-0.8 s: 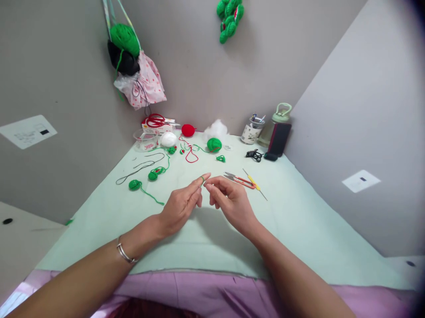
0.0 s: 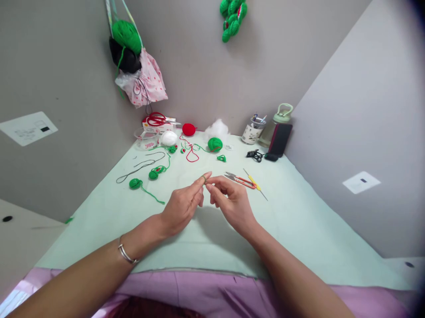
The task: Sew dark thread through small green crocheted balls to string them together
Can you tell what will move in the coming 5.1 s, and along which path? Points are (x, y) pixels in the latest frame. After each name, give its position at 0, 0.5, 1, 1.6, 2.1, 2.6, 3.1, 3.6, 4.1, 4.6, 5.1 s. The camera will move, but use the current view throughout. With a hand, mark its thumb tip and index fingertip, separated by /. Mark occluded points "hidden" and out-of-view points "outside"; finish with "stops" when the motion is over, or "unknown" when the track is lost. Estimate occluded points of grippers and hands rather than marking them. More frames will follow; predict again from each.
small green crocheted ball with yarn tail: (204, 179) (203, 180) (203, 182) (203, 181) (202, 185) (204, 186) (207, 185) (200, 188) (186, 198) (192, 196) (211, 195)
sewing needle: hidden hidden hidden hidden hidden hidden hidden (202, 186) (206, 182) (206, 180) (213, 175)
left hand: (201, 190)/(208, 174) (201, 190)/(208, 173) (202, 191)/(211, 174) (200, 189)/(210, 178) (200, 189)/(210, 179) (200, 190)/(209, 182) (201, 191)/(210, 184) (200, 184)/(200, 184) (198, 184)/(196, 186) (195, 178)/(193, 178) (209, 195)/(210, 186)
right hand: (208, 186)/(202, 186) (207, 187)/(200, 186) (208, 187)/(203, 190) (206, 185)/(204, 190) (205, 185)/(205, 191) (205, 186)/(207, 192) (206, 184)/(209, 190) (204, 189)/(204, 192) (208, 186)/(206, 189) (209, 183)/(208, 185) (214, 178)/(216, 180)

